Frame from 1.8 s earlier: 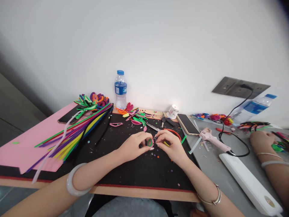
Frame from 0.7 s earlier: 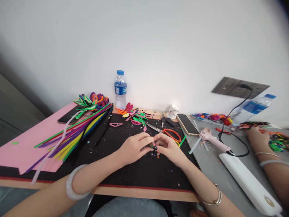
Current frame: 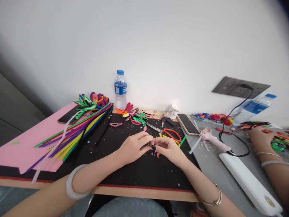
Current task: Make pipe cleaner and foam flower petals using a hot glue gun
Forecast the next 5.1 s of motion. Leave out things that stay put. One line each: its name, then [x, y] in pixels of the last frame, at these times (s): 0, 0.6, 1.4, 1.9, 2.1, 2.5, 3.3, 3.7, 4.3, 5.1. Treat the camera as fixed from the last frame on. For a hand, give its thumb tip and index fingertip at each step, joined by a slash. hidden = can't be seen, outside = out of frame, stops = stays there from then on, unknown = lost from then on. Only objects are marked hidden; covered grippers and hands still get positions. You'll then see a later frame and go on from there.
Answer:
pink, green and black coiled pipe cleaner piece: [153, 146] [153, 146] [153, 143] [154, 139] [154, 139] [154, 139] stops
left hand: [150, 146]/[152, 144] [150, 145]/[152, 144] [150, 146]/[155, 141] [149, 144]/[153, 136] [148, 140]/[149, 138] [149, 142]/[148, 144] stops
right hand: [152, 148]/[149, 144] [152, 148]/[149, 144] [154, 146]/[152, 141] [156, 144]/[155, 138] [157, 144]/[155, 138] [156, 144]/[154, 139] stops

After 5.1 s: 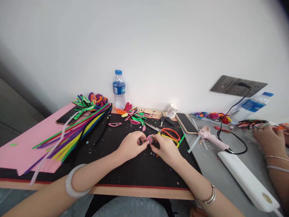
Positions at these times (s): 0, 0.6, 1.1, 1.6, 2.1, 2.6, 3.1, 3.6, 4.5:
pink, green and black coiled pipe cleaner piece: [150, 139] [154, 138] [154, 138] [153, 139] [153, 140] [153, 139] [154, 139] [153, 139] [156, 142]
left hand: [147, 142]/[145, 143] [146, 143]/[145, 139] [143, 139]/[146, 134] [143, 139]/[146, 137] [144, 139]/[146, 138] [144, 140]/[143, 137] [145, 140]/[141, 139] [147, 141]/[141, 142] [151, 149]/[145, 144]

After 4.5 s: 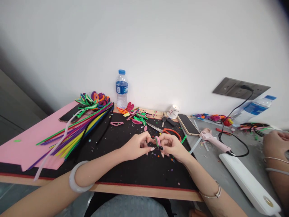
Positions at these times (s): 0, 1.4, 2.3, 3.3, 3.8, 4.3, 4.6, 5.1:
left hand: [153, 149]/[147, 144] [151, 145]/[150, 142] [148, 134]/[142, 144] [148, 136]/[150, 133] [149, 137]/[151, 134] [151, 145]/[155, 136] [151, 147]/[155, 139] [151, 146]/[154, 141]

